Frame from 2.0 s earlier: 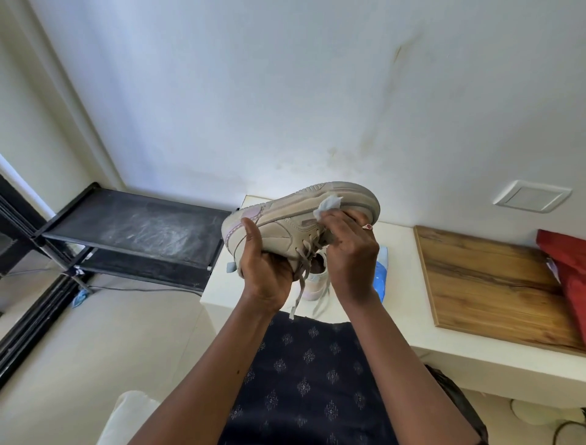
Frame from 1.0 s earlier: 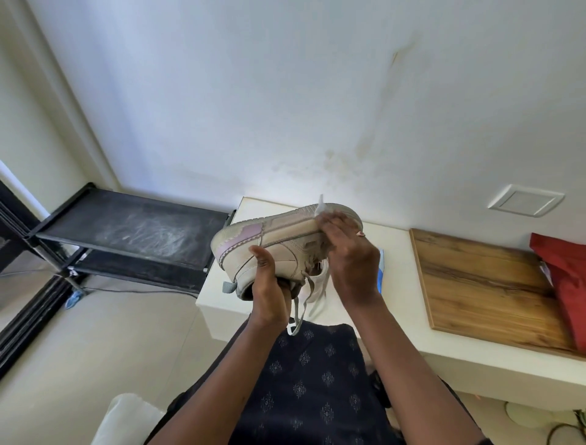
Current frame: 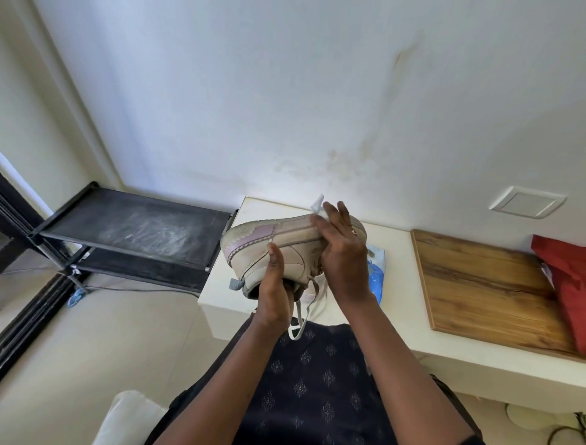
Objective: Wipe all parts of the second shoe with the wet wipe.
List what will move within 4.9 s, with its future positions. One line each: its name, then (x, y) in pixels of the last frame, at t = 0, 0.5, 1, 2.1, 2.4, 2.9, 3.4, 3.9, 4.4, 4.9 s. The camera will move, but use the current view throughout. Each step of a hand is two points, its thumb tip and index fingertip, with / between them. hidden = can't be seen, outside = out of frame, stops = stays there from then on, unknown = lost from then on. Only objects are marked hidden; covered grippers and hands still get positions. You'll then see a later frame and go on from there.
beige lace-up sneaker: (289, 246) (286, 244) (293, 245) (278, 244) (285, 247) (281, 244) (295, 235) (275, 246) (274, 243) (270, 243)
white wet wipe: (320, 207) (349, 207) (305, 215) (297, 215) (328, 211) (338, 205) (263, 238) (284, 230) (279, 222) (275, 229)
left hand: (285, 245)/(315, 244) (287, 273)/(296, 270) (290, 271)/(293, 281) (267, 265)/(277, 276) (276, 269)/(293, 269) (266, 258)/(288, 252) (236, 240)/(295, 245) (229, 240)/(281, 232) (237, 227)/(274, 225) (234, 234)/(268, 229)
right hand: (338, 237)/(316, 213) (357, 233)/(343, 217) (324, 238)/(304, 221) (293, 234)/(277, 223) (337, 227)/(328, 215) (339, 218)/(330, 223) (260, 254)/(261, 250) (291, 245)/(286, 247) (291, 239)/(283, 235) (287, 239)/(275, 242)

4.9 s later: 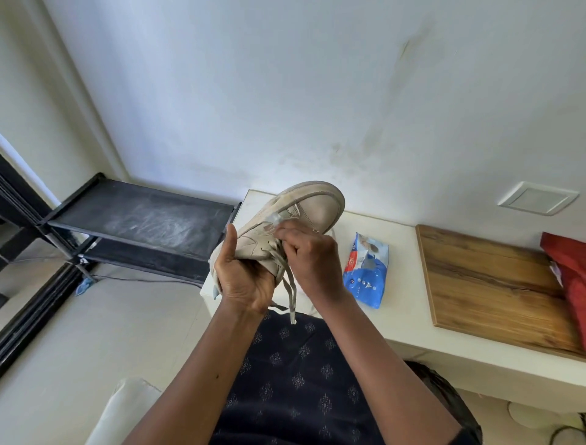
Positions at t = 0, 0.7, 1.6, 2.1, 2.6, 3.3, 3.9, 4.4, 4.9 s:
beige lace-up sneaker: (270, 235) (282, 222) (278, 221) (266, 234) (270, 237) (264, 237) (264, 247) (262, 245) (258, 247)
white wet wipe: (275, 220) (281, 193) (338, 186) (273, 196) (336, 178) (331, 171) (303, 187) (324, 190) (277, 199)
left hand: (233, 225)/(268, 221) (265, 238)/(280, 229) (291, 248)/(287, 255) (295, 270)/(283, 276) (295, 279)/(282, 282) (286, 273)/(276, 285) (289, 278)/(277, 287) (281, 280)/(273, 288) (285, 259)/(286, 261)
right hand: (287, 230)/(275, 234) (307, 200)/(294, 193) (349, 198)/(339, 184) (298, 215)/(276, 202) (338, 197)/(328, 181) (335, 193)/(326, 177) (323, 209)/(306, 193) (340, 206)/(327, 186) (294, 222)/(272, 212)

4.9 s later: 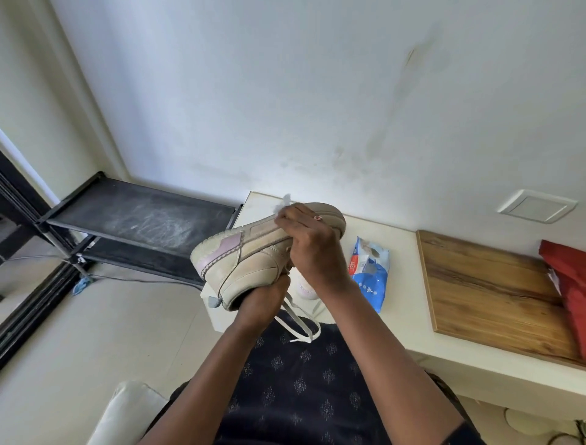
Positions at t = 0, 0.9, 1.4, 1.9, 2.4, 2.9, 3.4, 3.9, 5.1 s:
beige lace-up sneaker: (264, 250) (275, 226) (286, 244) (285, 254) (289, 247) (292, 249) (298, 250) (297, 254) (289, 260)
white wet wipe: (284, 204) (305, 241) (313, 177) (288, 228) (297, 222) (293, 215) (321, 205) (327, 206) hidden
left hand: (290, 263)/(291, 266) (267, 258)/(266, 231) (275, 261)/(295, 237) (267, 258)/(302, 249) (279, 254)/(300, 234) (282, 247)/(300, 228) (292, 252)/(317, 236) (287, 242)/(314, 236) (257, 239)/(310, 250)
right hand: (300, 227)/(278, 216) (310, 262)/(302, 240) (330, 195)/(315, 174) (304, 247)/(294, 232) (305, 230)/(302, 226) (308, 229)/(294, 227) (336, 220)/(321, 223) (340, 219)/(328, 206) (324, 234)/(315, 223)

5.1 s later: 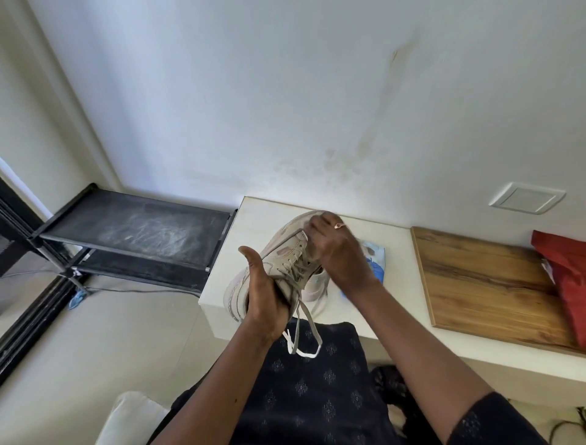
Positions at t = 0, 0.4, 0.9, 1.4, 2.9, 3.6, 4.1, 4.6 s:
beige lace-up sneaker: (284, 263) (280, 264) (282, 261) (287, 262) (296, 261) (294, 263) (284, 254) (280, 258)
white wet wipe: hidden hidden hidden (329, 221) (311, 198) (307, 227) (305, 207) (305, 219)
left hand: (250, 243)/(305, 252) (250, 244)/(303, 241) (257, 245)/(309, 273) (240, 244)/(301, 243) (277, 255)/(289, 250) (281, 260)/(297, 250) (278, 264)/(289, 266) (288, 273)/(296, 267)
right hand: (318, 236)/(309, 225) (298, 246)/(286, 242) (323, 238)/(312, 227) (338, 231)/(329, 213) (316, 215)/(309, 201) (312, 247)/(309, 228) (317, 222)/(305, 211) (305, 233)/(297, 224)

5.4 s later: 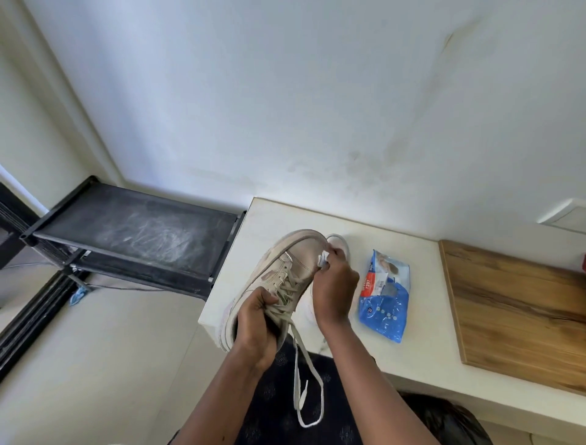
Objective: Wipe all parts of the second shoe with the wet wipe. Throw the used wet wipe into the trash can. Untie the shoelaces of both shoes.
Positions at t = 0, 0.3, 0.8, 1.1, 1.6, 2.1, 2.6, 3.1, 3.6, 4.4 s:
beige lace-up sneaker: (277, 284) (285, 254) (291, 249) (289, 253) (282, 261) stops
white wet wipe: (323, 260) (311, 247) (326, 252) (329, 253) (380, 299) (462, 442) hidden hidden hidden hidden
beige lace-up sneaker: (339, 250) (339, 250) (339, 250) (339, 250) (339, 250) (339, 250) (339, 250) (339, 250) (339, 250) (354, 239)
left hand: (280, 299)/(284, 284) (283, 262)/(297, 250) (289, 253)/(292, 246) (286, 247)/(286, 249) (376, 306)/(380, 295) (455, 429)/(461, 438) (436, 414)/(440, 415) (392, 317)/(397, 317) (319, 255)/(324, 249) (323, 257)/(327, 253)
right hand: (326, 264)/(323, 247) (318, 247)/(314, 238) (322, 259)/(324, 246) (325, 261)/(327, 248) (379, 304)/(382, 295) (461, 443)/(458, 432) (465, 443)/(453, 428) (402, 328)/(393, 318) (344, 266)/(340, 260) (342, 261)/(336, 259)

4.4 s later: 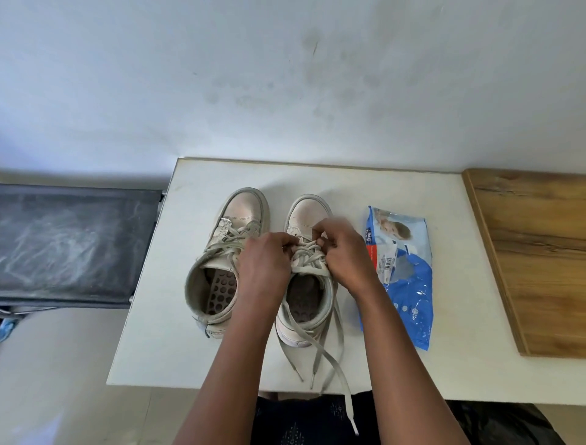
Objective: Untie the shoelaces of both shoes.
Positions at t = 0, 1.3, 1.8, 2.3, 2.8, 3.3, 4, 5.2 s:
beige lace-up sneaker: (307, 268) (307, 271) (307, 272) (313, 270) (312, 270) (312, 271) (314, 273) (306, 280)
left hand: (288, 241)/(296, 232) (296, 250)/(300, 243) (285, 249)/(289, 250) (297, 261)/(296, 256) (303, 263)/(301, 257) (290, 247)/(301, 241) (316, 248)/(296, 243) (290, 299)/(291, 290)
right hand: (322, 238)/(311, 237) (328, 246)/(315, 240) (327, 252)/(319, 246) (336, 246)/(317, 241) (336, 241)/(321, 239) (327, 249)/(323, 243) (341, 250)/(333, 243) (331, 234)/(342, 250)

